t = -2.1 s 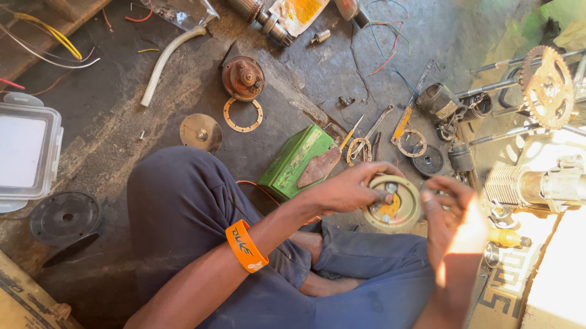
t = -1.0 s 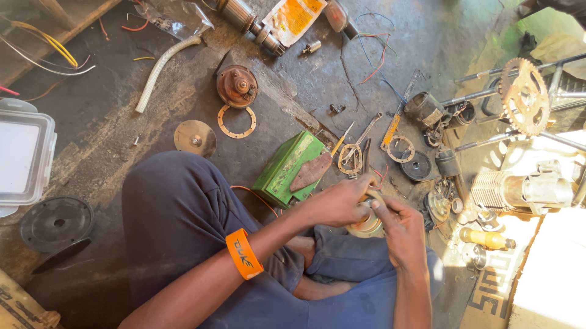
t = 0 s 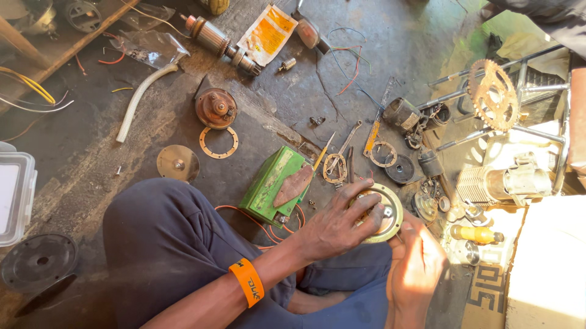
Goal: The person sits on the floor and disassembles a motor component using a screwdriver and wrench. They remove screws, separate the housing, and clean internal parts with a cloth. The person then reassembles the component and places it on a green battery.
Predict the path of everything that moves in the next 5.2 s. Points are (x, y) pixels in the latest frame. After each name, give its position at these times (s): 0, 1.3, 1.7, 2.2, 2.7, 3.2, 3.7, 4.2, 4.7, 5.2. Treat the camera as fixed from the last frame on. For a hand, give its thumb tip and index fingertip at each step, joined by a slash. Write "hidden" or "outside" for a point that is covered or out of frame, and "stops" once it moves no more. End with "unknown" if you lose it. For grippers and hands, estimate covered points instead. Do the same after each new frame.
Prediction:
round brass-colored metal housing: (379, 213) (332, 153) (312, 134) (326, 145) (312, 140) (315, 141) (317, 143) (325, 151) (364, 168) (384, 203)
green-handled screwdriver with yellow shaft: (320, 159) (320, 159) (320, 159) (323, 194) (387, 200) (381, 206) (387, 203) (379, 212) (392, 232) (403, 257)
left hand: (368, 226)/(382, 210) (349, 164)/(331, 140) (322, 134)/(320, 127) (338, 152)/(334, 139) (325, 150)/(321, 142) (326, 150)/(319, 147) (328, 153)/(318, 143) (334, 163)/(319, 155) (358, 193)/(360, 168) (371, 227)/(385, 193)
right hand: (411, 227)/(397, 209) (400, 202)/(387, 195) (357, 216)/(348, 214) (319, 181)/(326, 183) (382, 226)/(387, 208) (390, 225)/(395, 207) (401, 226)/(398, 205) (390, 233)/(393, 229) (389, 253)/(396, 244) (411, 264)/(399, 253)

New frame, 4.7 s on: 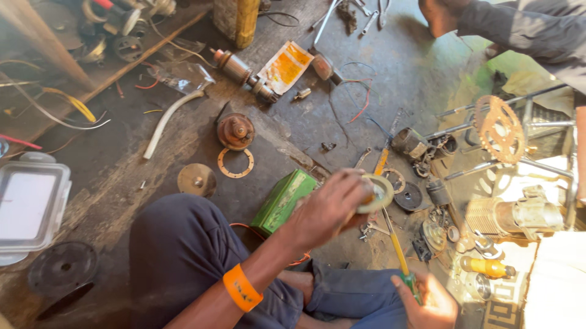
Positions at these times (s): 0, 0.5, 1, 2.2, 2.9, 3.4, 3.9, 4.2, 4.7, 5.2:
round brass-colored metal housing: (374, 194) (393, 228) (404, 246) (407, 263) (366, 204) (347, 192) stops
green-handled screwdriver with yellow shaft: (400, 256) (413, 284) (429, 297) (436, 311) (412, 261) (390, 243) (389, 243) (392, 249) (388, 246) (387, 245)
left hand: (367, 218)/(370, 193) (380, 251)/(394, 218) (386, 256)/(399, 237) (394, 271)/(406, 249) (372, 221)/(369, 208) (354, 202)/(345, 192) stops
right hand: (397, 281)/(404, 272) (420, 295)/(407, 282) (422, 286)/(412, 282) (429, 298)/(414, 293) (431, 298)/(432, 281) (408, 275)/(405, 266) (408, 276)/(402, 272) (405, 278)/(407, 264) (396, 275)/(405, 273) (404, 275)/(403, 273)

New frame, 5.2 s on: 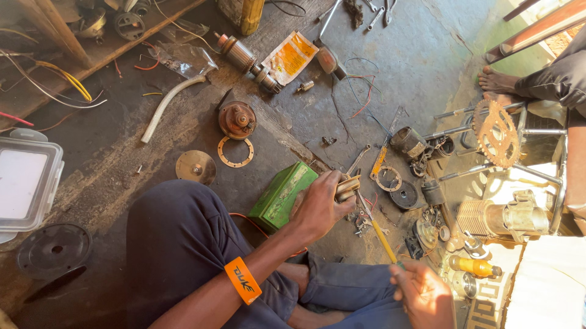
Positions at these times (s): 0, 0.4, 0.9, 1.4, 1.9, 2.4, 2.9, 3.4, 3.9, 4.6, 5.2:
round brass-colored metal housing: (347, 188) (347, 188) (379, 213) (384, 221) (348, 189) (333, 185) stops
green-handled screwdriver with yellow shaft: (384, 241) (387, 242) (398, 264) (406, 276) (388, 252) (375, 249) (370, 254) (366, 258) (371, 254) stops
left hand: (354, 201)/(342, 187) (353, 200)/(343, 187) (369, 236)/(380, 205) (375, 239)/(386, 212) (354, 204)/(343, 190) (339, 200)/(325, 189) (335, 205)/(325, 193) (339, 208)/(337, 188) (339, 209)/(334, 190) (339, 208)/(331, 197) (339, 205)/(333, 195)
right hand: (395, 271)/(395, 269) (396, 274)/(399, 267) (394, 291)/(393, 285) (401, 296)/(412, 285) (394, 279)/(402, 261) (383, 275)/(391, 257) (379, 283)/(383, 263) (382, 278)/(368, 270) (381, 280)/(381, 277) (378, 279)/(388, 268) (381, 281)/(389, 266)

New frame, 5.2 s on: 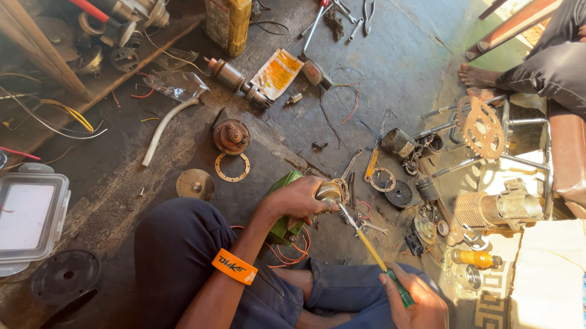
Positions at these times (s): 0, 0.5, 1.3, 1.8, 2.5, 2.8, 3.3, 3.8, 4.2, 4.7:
round brass-colored metal housing: (330, 193) (330, 193) (331, 196) (321, 172) (315, 185) (316, 189) (315, 189) (312, 188) (313, 187) (302, 179)
green-handled screwdriver with yellow shaft: (375, 254) (377, 253) (373, 255) (361, 240) (333, 230) (334, 227) stops
left hand: (336, 209)/(329, 200) (337, 209)/(329, 204) (337, 212)/(329, 201) (334, 173)/(333, 170) (310, 148)/(333, 181) (310, 148)/(333, 190) (307, 148)/(331, 190) (301, 146)/(328, 189) (300, 146)/(327, 188) (281, 145)/(319, 172)
right hand: (384, 280)/(390, 264) (385, 280)/(391, 264) (386, 279)/(384, 269) (372, 258)/(369, 252) (333, 234)/(338, 226) (331, 235)/(338, 226) (330, 236)/(337, 226) (328, 237)/(336, 227) (328, 237)/(335, 227) (326, 235)/(332, 229)

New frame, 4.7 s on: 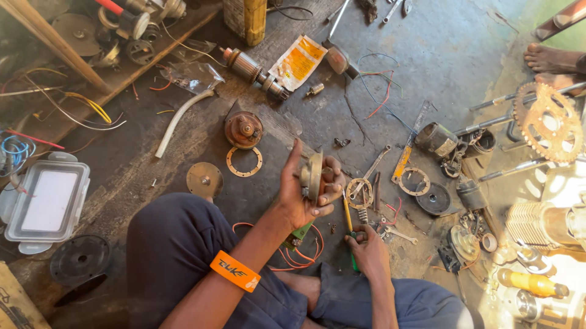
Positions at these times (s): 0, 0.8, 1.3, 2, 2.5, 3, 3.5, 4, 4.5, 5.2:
round brass-colored metal housing: (313, 177) (324, 169) (361, 211) (316, 174) (322, 166) (330, 168) (332, 171) (344, 175) (342, 177) (347, 181)
left hand: (292, 139)/(332, 171) (316, 148)/(320, 147) (361, 175)/(367, 194) (314, 155)/(318, 153) (316, 162)/(316, 148) (318, 163)/(327, 152) (322, 165)/(329, 150) (335, 174)/(347, 157) (327, 164)/(338, 156) (341, 173)/(348, 165)
right hand: (347, 238)/(355, 231) (356, 225)/(359, 223) (370, 203)/(370, 191) (392, 240)/(390, 239) (378, 248)/(383, 253) (388, 243)/(387, 244) (379, 211)/(380, 206) (343, 204)/(344, 196) (341, 195)/(340, 189) (347, 202)/(345, 194)

